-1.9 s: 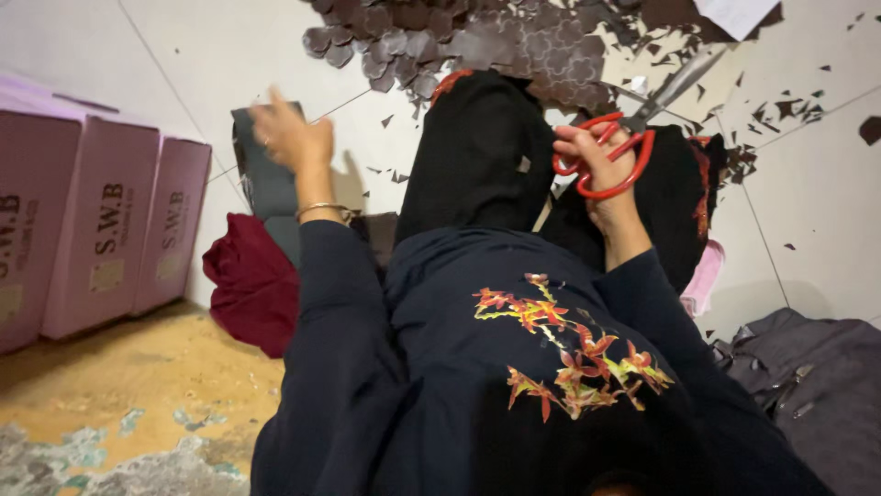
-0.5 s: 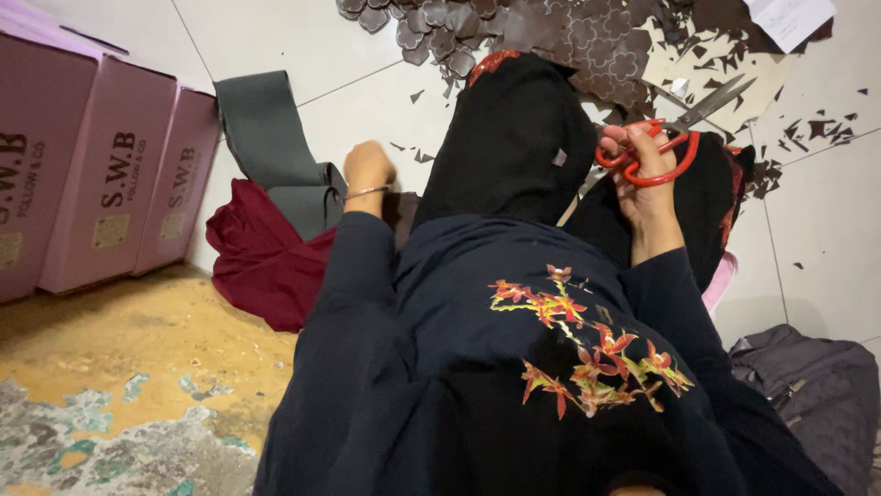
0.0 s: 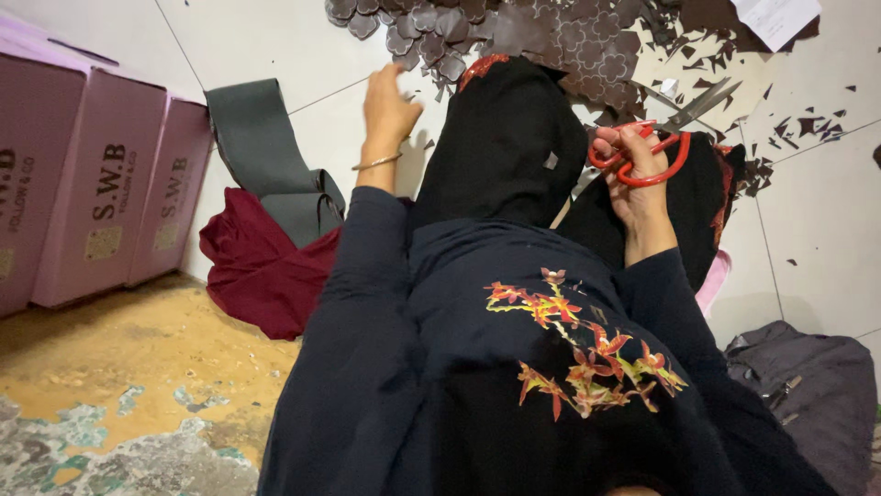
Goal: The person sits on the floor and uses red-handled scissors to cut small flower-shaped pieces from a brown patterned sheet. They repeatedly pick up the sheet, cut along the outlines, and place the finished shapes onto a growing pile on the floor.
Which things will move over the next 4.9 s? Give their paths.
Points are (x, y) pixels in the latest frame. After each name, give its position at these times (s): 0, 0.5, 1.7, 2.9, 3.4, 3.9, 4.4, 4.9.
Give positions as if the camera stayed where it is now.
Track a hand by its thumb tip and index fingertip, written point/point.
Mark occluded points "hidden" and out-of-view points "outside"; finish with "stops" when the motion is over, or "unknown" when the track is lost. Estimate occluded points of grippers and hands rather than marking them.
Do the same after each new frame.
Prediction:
red-handled scissors: (662, 132) (691, 136) (715, 163) (703, 200) (654, 158) (713, 155) (761, 178) (763, 162)
brown flower-patterned sheet: (586, 55) (586, 55) (586, 55) (756, 154) (606, 157) (612, 139) (667, 146) (633, 124)
left hand: (420, 94)/(406, 51) (462, 141)/(460, 113) (618, 77)/(592, 37) (712, 226)/(706, 188) outside outside (630, 192)/(634, 196) (595, 134)/(599, 129)
right hand: (630, 130)/(627, 131) (659, 133)/(654, 133) (684, 161)/(676, 164) (684, 170)/(673, 167) (649, 177)/(665, 169) (661, 173)/(680, 153) (715, 183)/(723, 143) (695, 164)/(720, 142)

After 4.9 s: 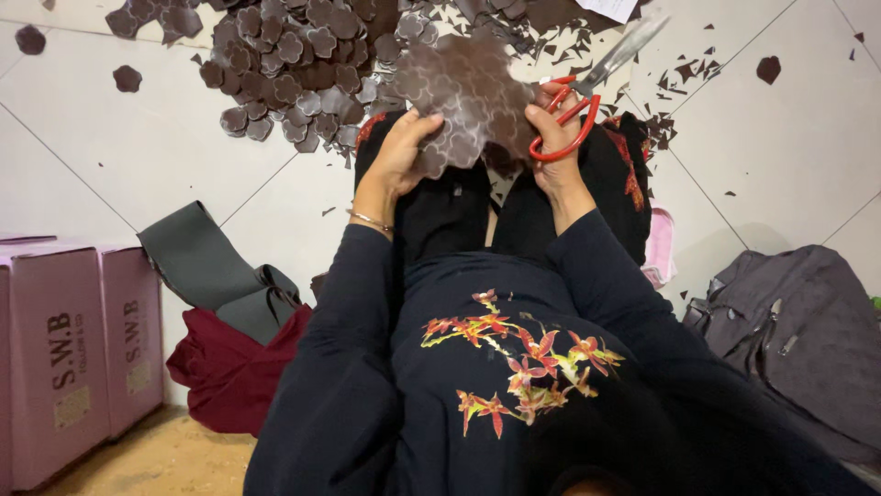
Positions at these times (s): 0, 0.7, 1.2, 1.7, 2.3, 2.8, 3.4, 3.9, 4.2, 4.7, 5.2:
red-handled scissors: (585, 91) (474, 135) (480, 162) (554, 212) (559, 224) (563, 226) (596, 241) (601, 230) stops
brown flower-patterned sheet: (465, 96) (381, 43) (371, 43) (430, 122) (427, 148) (435, 186) (477, 236) (469, 237) (477, 234) (476, 238) (475, 241)
left hand: (435, 115)/(442, 111) (416, 92)/(387, 54) (408, 116)/(390, 70) (472, 252)/(480, 228) (477, 277)/(486, 259) (507, 312)/(519, 282) (345, 317)/(423, 276) (413, 288)/(421, 251) (421, 296)/(423, 256) (421, 301)/(425, 266) (420, 306)/(423, 268)
right hand: (532, 112)/(547, 87) (467, 154)/(465, 144) (492, 204)/(466, 163) (564, 278)/(529, 186) (583, 309)/(527, 211) (589, 309)/(553, 225) (620, 315)/(592, 242) (617, 305)/(593, 245) (613, 287)/(591, 246) (609, 295)/(586, 249) (596, 291)/(568, 238)

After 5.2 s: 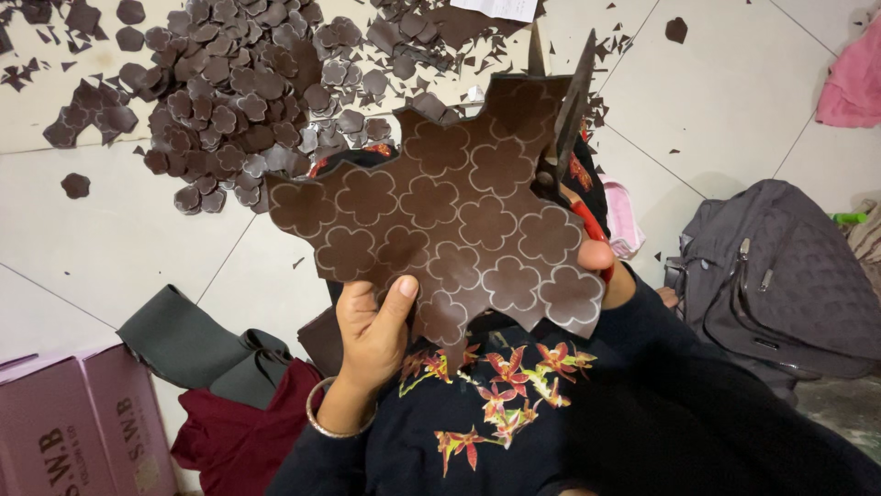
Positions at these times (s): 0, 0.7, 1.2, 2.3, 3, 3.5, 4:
red-handled scissors: (564, 182) (559, 179) (553, 172) (547, 170) (539, 179) (533, 182) (536, 165)
brown flower-patterned sheet: (447, 214) (442, 216) (450, 209) (436, 208) (417, 201) (379, 207) (359, 212)
left hand: (409, 284)/(403, 248) (399, 286)/(396, 252) (410, 276)/(410, 243) (396, 269)/(395, 245) (378, 273)/(371, 235) (345, 267)/(333, 222) (318, 268)/(307, 227)
right hand: (572, 233)/(537, 195) (568, 223)/(526, 187) (547, 239)/(503, 200) (545, 244)/(485, 200) (574, 242)/(504, 192) (574, 231)/(517, 210) (557, 177)/(493, 171)

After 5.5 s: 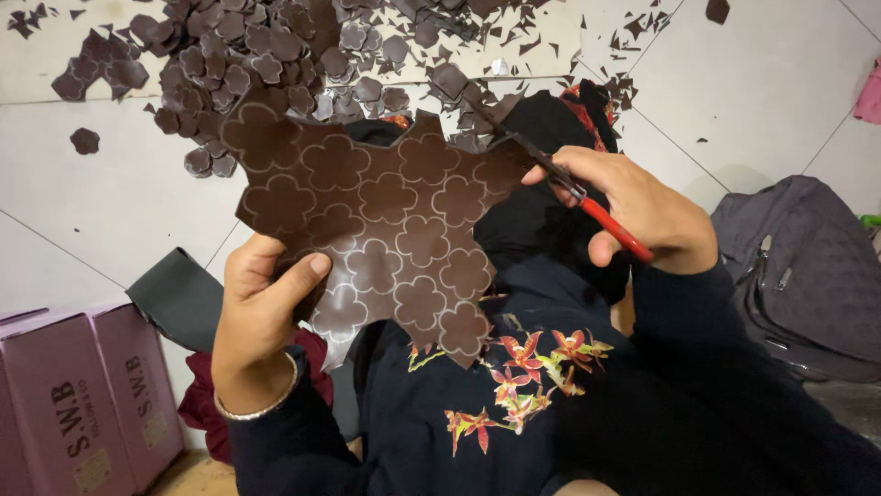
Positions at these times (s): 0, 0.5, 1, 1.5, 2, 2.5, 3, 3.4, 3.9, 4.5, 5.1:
red-handled scissors: (564, 182) (563, 188) (564, 192) (545, 141) (514, 162) (496, 208) (500, 213) (502, 209) (521, 201) (529, 222) (544, 224)
brown flower-patterned sheet: (374, 227) (367, 226) (359, 229) (381, 194) (381, 128) (324, 154) (319, 148) (319, 146) (323, 116) (381, 104) (387, 106)
left hand: (321, 265)/(324, 228) (314, 265)/(316, 228) (301, 259)/(305, 219) (332, 216)/(352, 168) (452, 194)/(457, 161) (444, 183)/(462, 200) (450, 183)/(471, 210) (451, 183)/(473, 217) (418, 175)/(421, 155) (458, 205)/(466, 199) (471, 215)/(476, 214)
right hand: (609, 264)/(534, 181) (614, 261)/(540, 196) (618, 248)/(570, 212) (506, 194)/(504, 162) (477, 222)/(473, 168) (516, 280)/(465, 205) (533, 283)/(469, 222) (544, 279)/(489, 237) (551, 262)/(494, 207) (582, 292)/(507, 229) (602, 283)/(532, 241)

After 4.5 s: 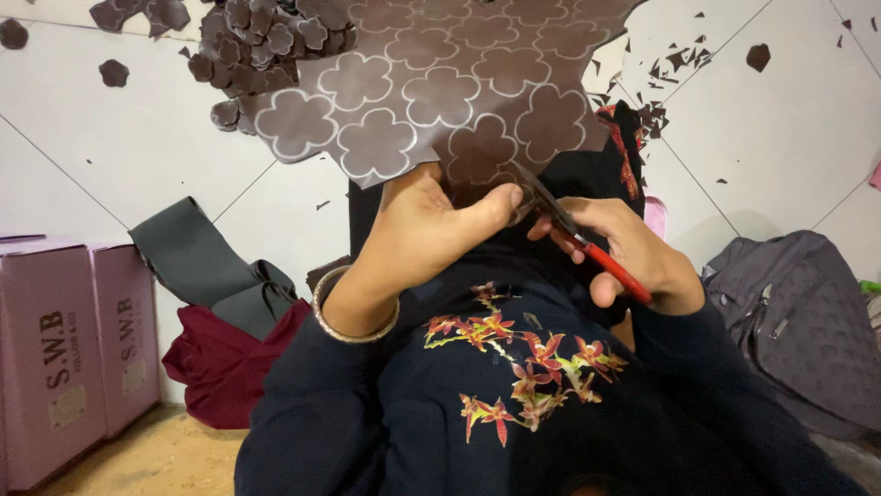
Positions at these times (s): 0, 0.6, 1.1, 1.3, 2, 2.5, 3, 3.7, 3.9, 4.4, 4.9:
red-handled scissors: (567, 227) (578, 233) (566, 221) (556, 211) (552, 224) (557, 229) (578, 236) (592, 230) (591, 229) (595, 233) (599, 234)
brown flower-patterned sheet: (454, 85) (467, 87) (477, 67) (471, 85) (500, 85) (526, 91) (558, 110) (573, 116) (573, 117) (580, 123) (589, 135)
left hand: (511, 197)/(518, 194) (528, 208)/(530, 208) (527, 201)/(527, 198) (526, 172)/(521, 136) (518, 172)/(503, 125) (525, 179)/(500, 95) (536, 199)/(516, 99) (543, 215)/(540, 112) (541, 215)/(541, 108) (537, 224)/(551, 114) (520, 239)/(559, 125)
right hand: (616, 302)/(539, 232) (634, 297)/(559, 249) (620, 292)/(543, 238) (597, 285)/(533, 231) (591, 292)/(531, 244) (609, 295)/(535, 254) (602, 281)/(549, 249) (657, 292)/(565, 236) (648, 294)/(569, 233) (660, 283)/(570, 222) (665, 286)/(574, 213)

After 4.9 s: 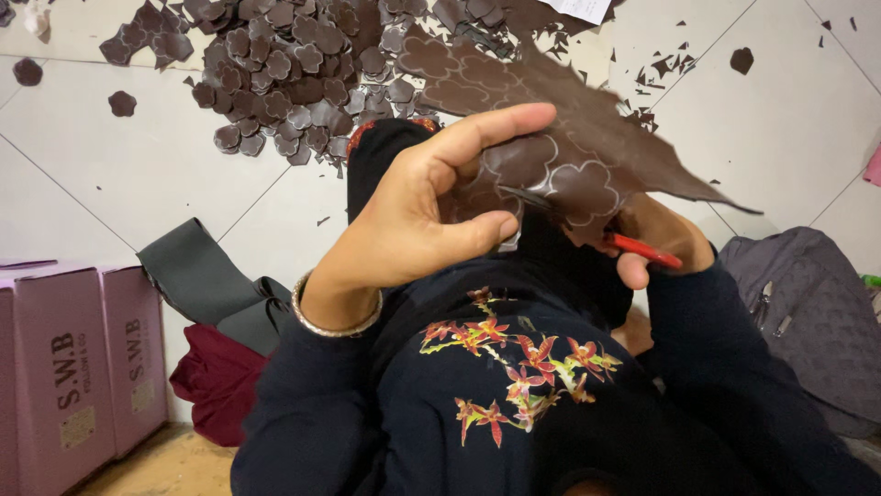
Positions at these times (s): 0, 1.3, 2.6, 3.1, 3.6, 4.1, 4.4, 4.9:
red-handled scissors: (585, 229) (579, 238) (578, 252) (580, 247) (573, 238) (564, 233) (558, 230) (566, 234)
brown flower-patterned sheet: (562, 131) (547, 129) (567, 124) (569, 125) (553, 111) stops
left hand: (503, 232)/(535, 124) (516, 199)/(533, 124) (515, 226)/(548, 140) (526, 223)/(548, 132) (532, 208)/(542, 116) (531, 208)/(540, 115) (528, 207)/(542, 112) (519, 212)/(543, 112)
right hand: (649, 274)/(562, 210) (636, 296)/(559, 243) (654, 304)/(560, 247) (657, 294)/(559, 220) (600, 255)/(554, 248) (595, 264)/(546, 255) (605, 290)/(547, 264) (583, 261)/(559, 270)

